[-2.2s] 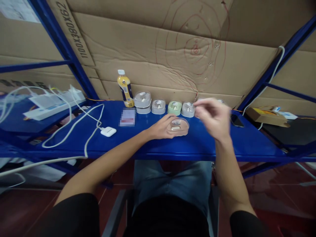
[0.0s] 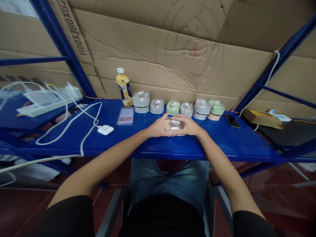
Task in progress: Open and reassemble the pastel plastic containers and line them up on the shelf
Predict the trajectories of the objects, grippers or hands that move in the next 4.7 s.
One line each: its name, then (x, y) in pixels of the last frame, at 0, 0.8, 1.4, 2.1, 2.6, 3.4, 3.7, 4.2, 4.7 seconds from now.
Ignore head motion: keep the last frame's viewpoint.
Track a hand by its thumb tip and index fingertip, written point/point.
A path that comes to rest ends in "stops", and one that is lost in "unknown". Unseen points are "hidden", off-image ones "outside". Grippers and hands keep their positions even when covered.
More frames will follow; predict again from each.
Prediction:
pink plastic container with clear lid: (174, 125) (187, 101) stops
gray plastic container with clear lid: (141, 99) (141, 99) (141, 99) (161, 99) (177, 125) (166, 118) (172, 122) (175, 124) (174, 123)
left hand: (174, 136)/(173, 113) (191, 105)/(182, 98) (165, 101)/(161, 96) (161, 109)/(156, 94) (175, 136)/(176, 113) (165, 122)/(164, 121) (171, 128)/(171, 117) (175, 135)/(173, 110) (175, 134)/(174, 112)
right hand: (172, 136)/(168, 119) (209, 102)/(199, 104) (208, 102)/(200, 107) (194, 107)/(193, 108) (174, 130)/(174, 116) (187, 121)/(190, 116) (183, 122)/(183, 111) (172, 133)/(169, 117) (171, 133)/(169, 117)

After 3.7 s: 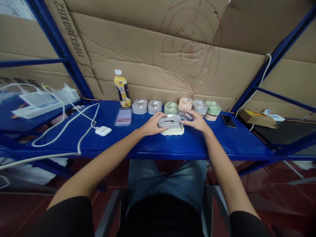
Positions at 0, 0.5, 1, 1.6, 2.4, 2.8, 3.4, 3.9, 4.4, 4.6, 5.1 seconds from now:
gray plastic container with clear lid: (170, 122) (173, 124) (172, 124) (168, 99) (172, 102) stops
gray plastic container with clear lid: (140, 107) (140, 107) (140, 107) (140, 107) (143, 106) (142, 99) (174, 123) (173, 125) (168, 118) (164, 117) (173, 123)
left hand: (169, 128)/(169, 117) (173, 135)/(171, 111) (173, 134)/(172, 113) (172, 103)/(159, 94) (146, 108)/(135, 99) (147, 105)/(134, 96) (170, 135)/(174, 112) (170, 132)/(173, 116) (165, 122)/(166, 120) (160, 119)/(160, 119) (171, 130)/(170, 114)
right hand: (180, 122)/(181, 111) (169, 133)/(167, 118) (169, 133)/(167, 118) (198, 104)/(189, 107) (194, 105)/(187, 110) (192, 106)/(186, 111) (170, 136)/(170, 114) (177, 120)/(180, 112) (185, 118)/(189, 115) (184, 120)/(188, 116) (174, 127)/(173, 113)

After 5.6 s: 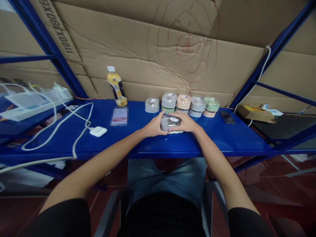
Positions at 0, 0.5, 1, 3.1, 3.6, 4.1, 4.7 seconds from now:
gray plastic container with clear lid: (171, 122) (171, 124) (171, 124) (153, 97) stops
left hand: (170, 133)/(168, 110) (168, 135)/(168, 111) (169, 135)/(168, 112) (159, 101)/(144, 93) (157, 101)/(144, 94) (154, 100)/(145, 95) (149, 103)/(145, 100)

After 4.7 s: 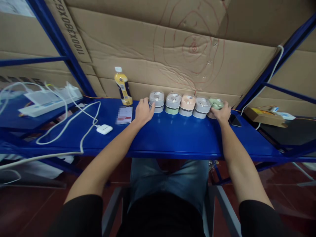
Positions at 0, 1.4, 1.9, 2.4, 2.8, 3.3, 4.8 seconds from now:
green plastic container with clear lid: (217, 104) (172, 124) (165, 116) (169, 120) (175, 124) (174, 126) (162, 119)
pink plastic container with clear lid: (212, 115) (212, 115) (212, 115) (212, 115) (212, 115) (212, 115) (214, 127)
left hand: (154, 104)/(150, 101) (171, 133)/(173, 116) (163, 120)/(162, 119) (167, 125)/(167, 113) (173, 134)/(172, 111) (173, 136)/(175, 115) (171, 130)/(173, 125)
right hand: (211, 109)/(223, 103) (177, 119)/(179, 109) (187, 121)/(188, 114) (186, 119)/(186, 109) (171, 132)/(169, 116) (170, 135)/(168, 118) (211, 133)/(216, 122)

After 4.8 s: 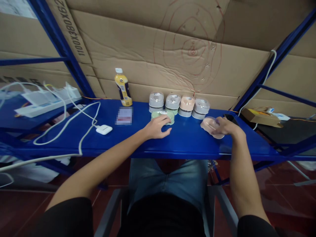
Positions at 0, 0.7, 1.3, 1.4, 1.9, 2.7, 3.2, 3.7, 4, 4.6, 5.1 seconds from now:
green plastic container with clear lid: (163, 117) (159, 116) (159, 116) (159, 116) (159, 116) (159, 116) (159, 116) (161, 120) (167, 125) (187, 138) (195, 135)
pink plastic container with clear lid: (212, 127) (177, 130) (178, 121) (175, 117) (179, 128) (180, 129) (165, 105) (162, 110) (167, 114) (191, 127) (217, 111)
left hand: (171, 130)/(172, 125) (174, 139)/(176, 118) (173, 130)/(176, 124) (172, 126)/(173, 119) (177, 136)/(176, 118) (176, 141)/(176, 118) (164, 116)/(156, 98) (161, 118)/(158, 101) (164, 124)/(165, 105) (185, 141)/(185, 116) (190, 144)/(196, 126)
right hand: (210, 133)/(214, 122) (187, 129)/(183, 116) (192, 115)/(192, 111) (193, 113)/(192, 109) (185, 132)/(180, 116) (178, 136)/(173, 123) (182, 109)/(180, 105) (161, 111)/(168, 101) (167, 125)/(170, 105) (188, 138)/(195, 119) (212, 113)/(222, 109)

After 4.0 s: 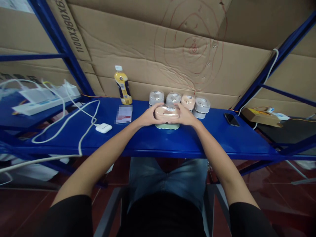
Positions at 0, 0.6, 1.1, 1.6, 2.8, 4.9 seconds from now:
green plastic container with clear lid: (168, 124) (188, 137) (195, 134) (193, 129) (209, 116) (203, 113)
pink plastic container with clear lid: (167, 113) (191, 126) (217, 110) (216, 111) (219, 111) (219, 111)
gray plastic container with clear lid: (202, 105) (202, 105) (202, 105) (202, 105) (202, 105) (202, 97)
left hand: (165, 123)/(165, 104) (185, 140)/(186, 115) (190, 144)/(196, 125) (188, 138)/(190, 119) (183, 129)/(185, 123) unknown
right hand: (167, 124)/(170, 104) (188, 137)/(195, 118) (212, 113)/(222, 108) (211, 110)/(219, 106) (204, 120)/(217, 116) (201, 103)/(209, 97)

